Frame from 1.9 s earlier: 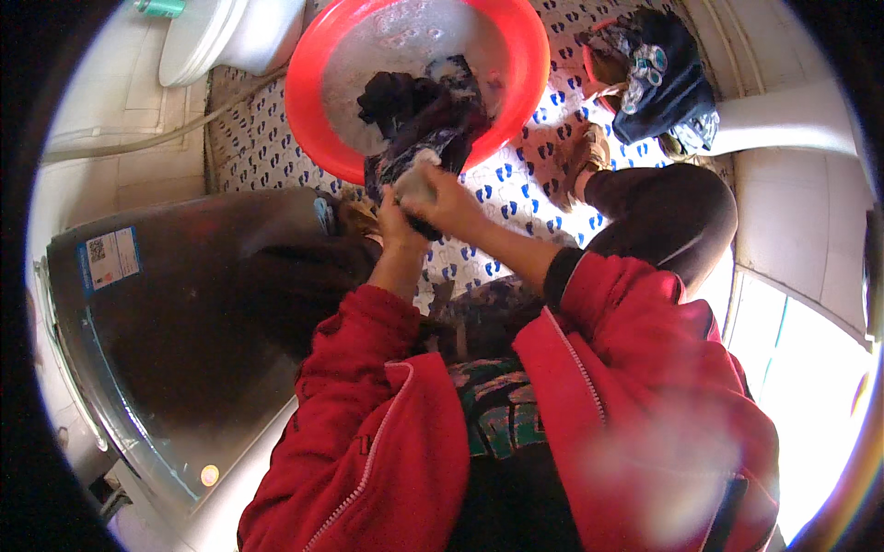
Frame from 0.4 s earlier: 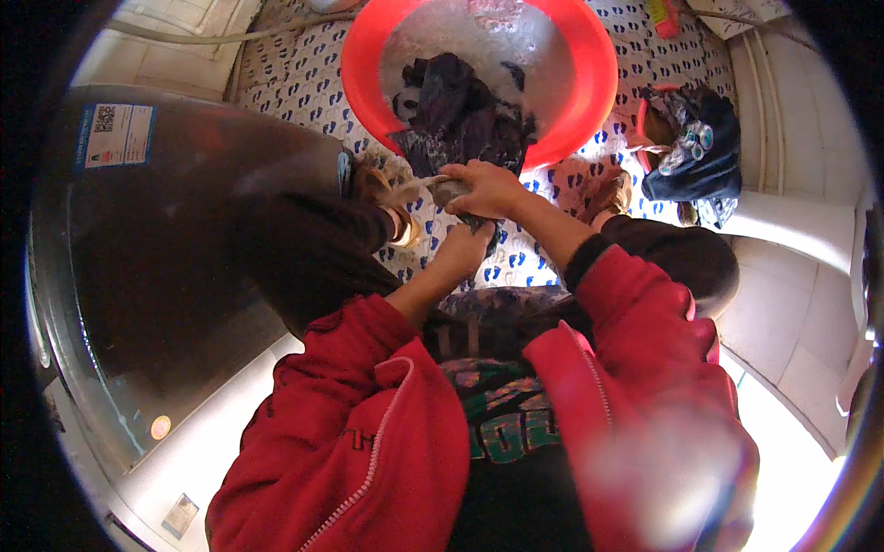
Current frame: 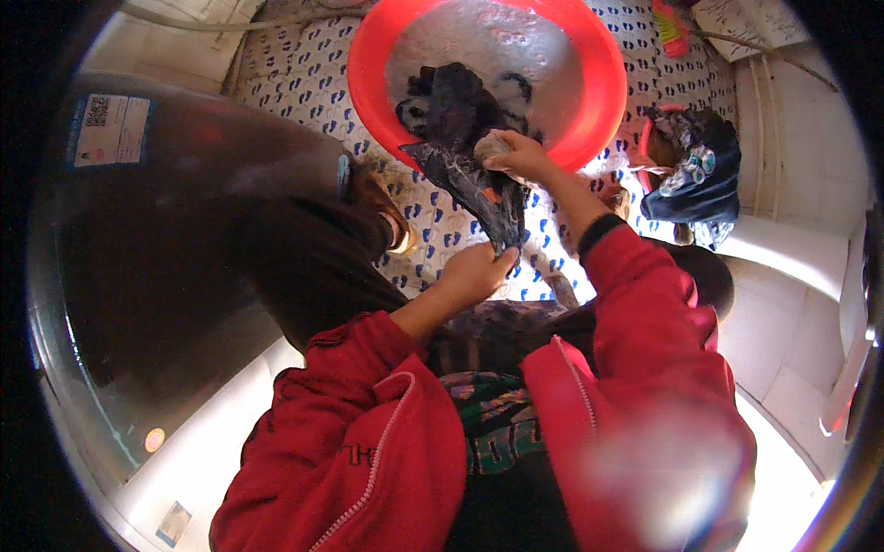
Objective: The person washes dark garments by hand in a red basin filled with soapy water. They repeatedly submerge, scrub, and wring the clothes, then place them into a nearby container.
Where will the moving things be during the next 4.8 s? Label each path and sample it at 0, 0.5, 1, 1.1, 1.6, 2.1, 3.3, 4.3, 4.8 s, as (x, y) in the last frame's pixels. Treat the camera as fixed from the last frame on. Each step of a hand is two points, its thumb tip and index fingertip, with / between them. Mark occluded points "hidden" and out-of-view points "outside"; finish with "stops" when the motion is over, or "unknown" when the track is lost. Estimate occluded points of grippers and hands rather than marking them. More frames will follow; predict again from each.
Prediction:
dark wet garment: (463, 145) (468, 147) (463, 147) (472, 143) (490, 130) (502, 162) (466, 151) (479, 166) (454, 157)
soap bar wrapped in mesh: (490, 149) (524, 220) (505, 217) (512, 217) (544, 185) (560, 149) (413, 181) (505, 223) (517, 149)
left hand: (510, 249)/(494, 263) (456, 203)/(468, 197) (442, 232)/(433, 190) (442, 232)/(453, 183) (482, 186)/(486, 171) (464, 110)/(504, 110) (389, 182)/(410, 173) (427, 145)/(475, 138) (414, 154)/(449, 138)
right hand: (484, 162)/(485, 139) (531, 212)/(514, 207) (519, 217)/(497, 203) (522, 215)/(500, 201) (550, 187)/(524, 168) (565, 149)/(548, 130) (406, 194)/(400, 166) (494, 216)/(496, 216) (498, 150)/(500, 131)

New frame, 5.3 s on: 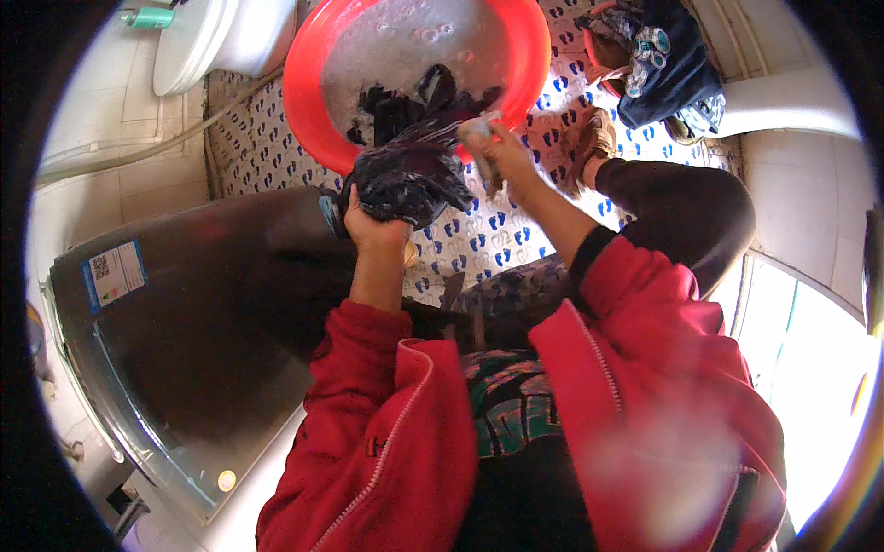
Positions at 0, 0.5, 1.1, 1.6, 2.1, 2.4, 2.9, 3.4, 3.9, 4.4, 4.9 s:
dark wet garment: (410, 159) (423, 153) (418, 159) (428, 148) (418, 149) (432, 154) (434, 132) (430, 160) (418, 124) (429, 147) (431, 144)
soap bar wrapped in mesh: (478, 145) (473, 181) (431, 115) (472, 173) (443, 160) (460, 183) (410, 165) (462, 224) (460, 184) (458, 132) (468, 155)
left hand: (356, 179)/(376, 155) (378, 177)/(406, 155) (417, 174)/(439, 166) (382, 169)/(409, 147) (381, 173)/(411, 154) (388, 170)/(420, 151) (391, 179)/(413, 162) (377, 171)/(406, 147) (430, 164)/(443, 156) (415, 158)/(447, 149) (422, 169)/(447, 162)
right hand: (465, 141)/(466, 128) (470, 152)/(450, 156) (418, 117)/(415, 110) (459, 170)/(469, 163) (425, 166)/(432, 150) (446, 171)/(424, 169) (403, 191)/(415, 148) (456, 187)/(438, 196) (427, 148)/(434, 121) (441, 145)/(462, 111) (449, 155)/(462, 139)

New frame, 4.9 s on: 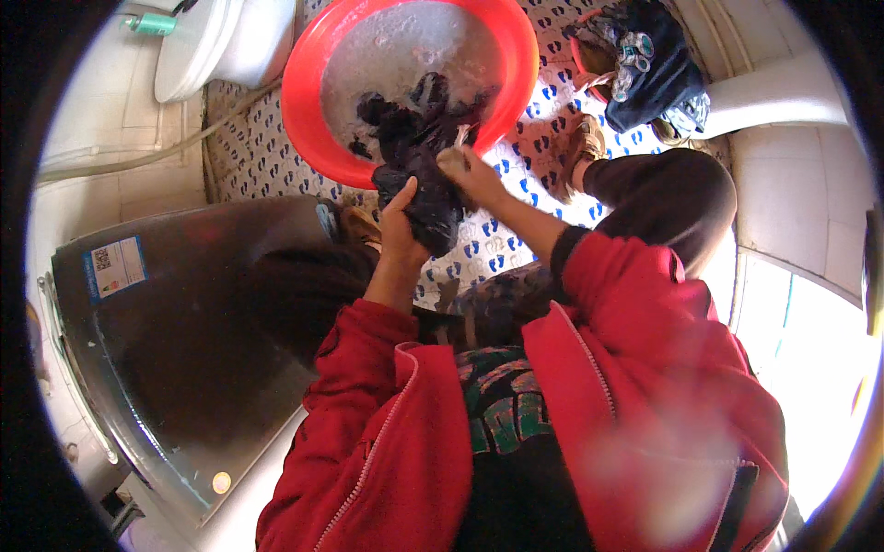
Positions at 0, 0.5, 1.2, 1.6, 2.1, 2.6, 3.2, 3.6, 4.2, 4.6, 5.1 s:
dark wet garment: (417, 155) (410, 133) (408, 152) (412, 154) (408, 152) (417, 142) (419, 151) (418, 161) (422, 160) (412, 167) (399, 159)
soap bar wrapped in mesh: (453, 164) (411, 171) (432, 186) (450, 135) (432, 146) (488, 157) (474, 115) (462, 79) (454, 126) (436, 150) (413, 159)
left hand: (409, 178)/(434, 171) (432, 214)/(428, 197) (447, 272)/(442, 267) (455, 224)/(438, 209) (435, 191)/(424, 187) (433, 182)/(420, 174) (454, 222)/(475, 202) (388, 163)/(401, 138) (394, 184)/(403, 179) (384, 184)/(394, 186) (379, 182)/(393, 184)
right hand: (435, 164)/(447, 150) (408, 189)/(403, 153) (431, 204)/(424, 180) (444, 152)/(448, 128) (442, 168)/(430, 134) (477, 166)/(475, 149) (464, 147)/(456, 154) (451, 47)/(446, 47) (444, 146)/(446, 135) (419, 154)/(426, 142) (404, 172)/(412, 155)

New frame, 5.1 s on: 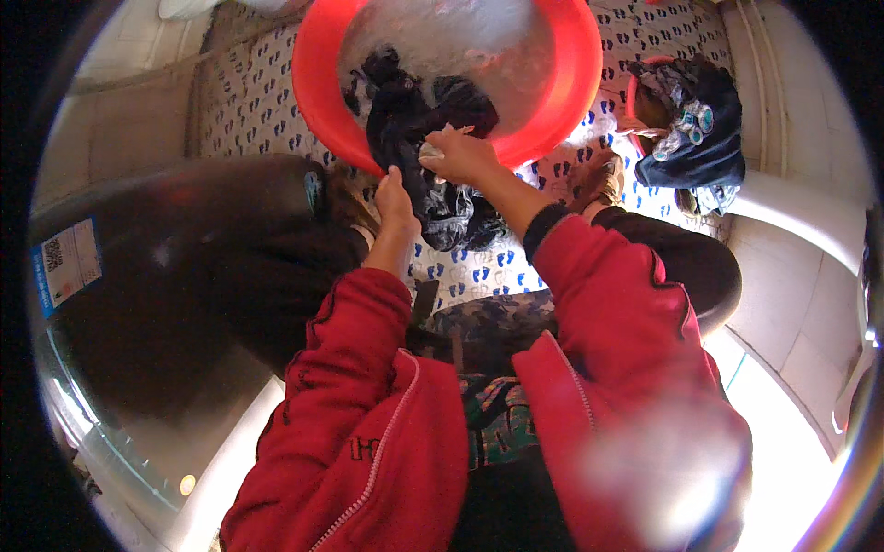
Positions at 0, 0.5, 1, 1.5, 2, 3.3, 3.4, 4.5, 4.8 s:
dark wet garment: (417, 145) (423, 157) (426, 155) (425, 144) (423, 151) (417, 147) (410, 146) (461, 180) (424, 157)
soap bar wrapped in mesh: (434, 150) (442, 143) (460, 140) (458, 144) (453, 138) (447, 140) (439, 153) (445, 123) (446, 113)
left hand: (389, 166)/(402, 170) (382, 175)/(379, 177) (422, 195)/(434, 195) (416, 167)/(417, 169) (405, 189)/(410, 195) (445, 220)/(436, 218) (441, 204)/(429, 199) (455, 239)/(483, 185) (390, 196)/(390, 186)
right hand: (421, 164)/(433, 144) (436, 151)/(436, 137) (446, 156)/(450, 129) (450, 160)/(448, 129) (441, 145)/(449, 122) (439, 155)/(446, 128) (434, 168)/(434, 136) (488, 103)/(470, 94) (432, 124)/(437, 103)

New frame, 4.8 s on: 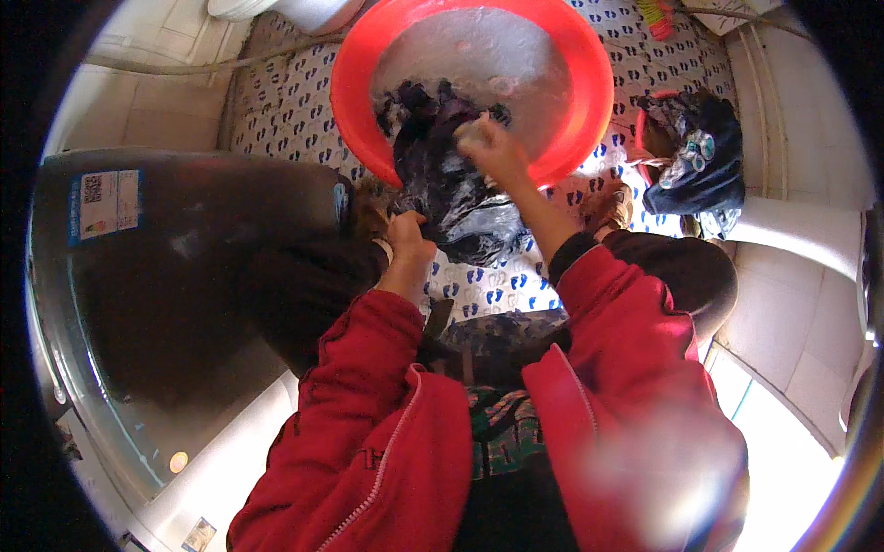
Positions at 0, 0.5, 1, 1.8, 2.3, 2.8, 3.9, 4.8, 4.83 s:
dark wet garment: (449, 177) (439, 180) (439, 180) (435, 158) (464, 176) (451, 172) (458, 182) (456, 160) (454, 155)
soap bar wrapped in mesh: (472, 137) (448, 169) (460, 167) (439, 185) (512, 169) (458, 165) (483, 166) (426, 200) (427, 188)
left hand: (415, 210)/(415, 202) (411, 207)/(422, 197) (429, 208)/(431, 206) (416, 190)/(390, 180) (428, 185)/(415, 184) (453, 212)/(445, 224) (425, 198)/(422, 201) (422, 200)/(438, 204) (424, 199)/(442, 204)
right hand: (459, 145)/(464, 127) (446, 178)/(447, 162) (458, 175)/(463, 152) (446, 202)/(442, 168) (512, 190)/(519, 155) (463, 185)/(463, 159) (480, 165)/(479, 154) (434, 209)/(426, 184) (436, 201)/(431, 174)

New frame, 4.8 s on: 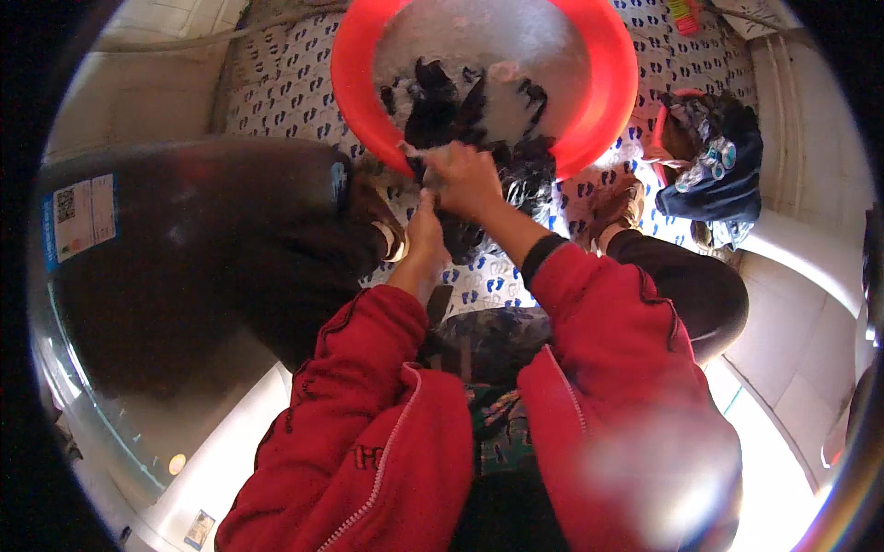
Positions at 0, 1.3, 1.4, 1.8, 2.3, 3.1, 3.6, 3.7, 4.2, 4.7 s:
dark wet garment: (463, 138) (462, 173) (464, 173) (466, 136) (475, 144) (467, 167) (472, 172) (473, 172) (475, 169) (492, 152)
soap bar wrapped in mesh: (432, 172) (477, 148) (512, 140) (441, 167) (439, 176) (485, 145) (494, 149) (510, 151) (492, 151) (443, 174)
left hand: (429, 185)/(447, 190) (433, 187)/(435, 185) (429, 186)/(431, 182) (431, 182)/(428, 186) (424, 204)/(419, 193) (460, 232)/(462, 228) (445, 217)/(453, 192) (444, 211)/(445, 191) (451, 172)/(460, 170) (426, 189)/(440, 190)
right hand: (441, 186)/(437, 158) (479, 167)/(480, 143) (507, 160)/(509, 137) (451, 182)/(449, 151) (449, 190)/(447, 162) (478, 161)/(484, 140) (483, 160)/(481, 129) (506, 162)/(503, 132) (474, 166)/(480, 145) (443, 185)/(447, 158)

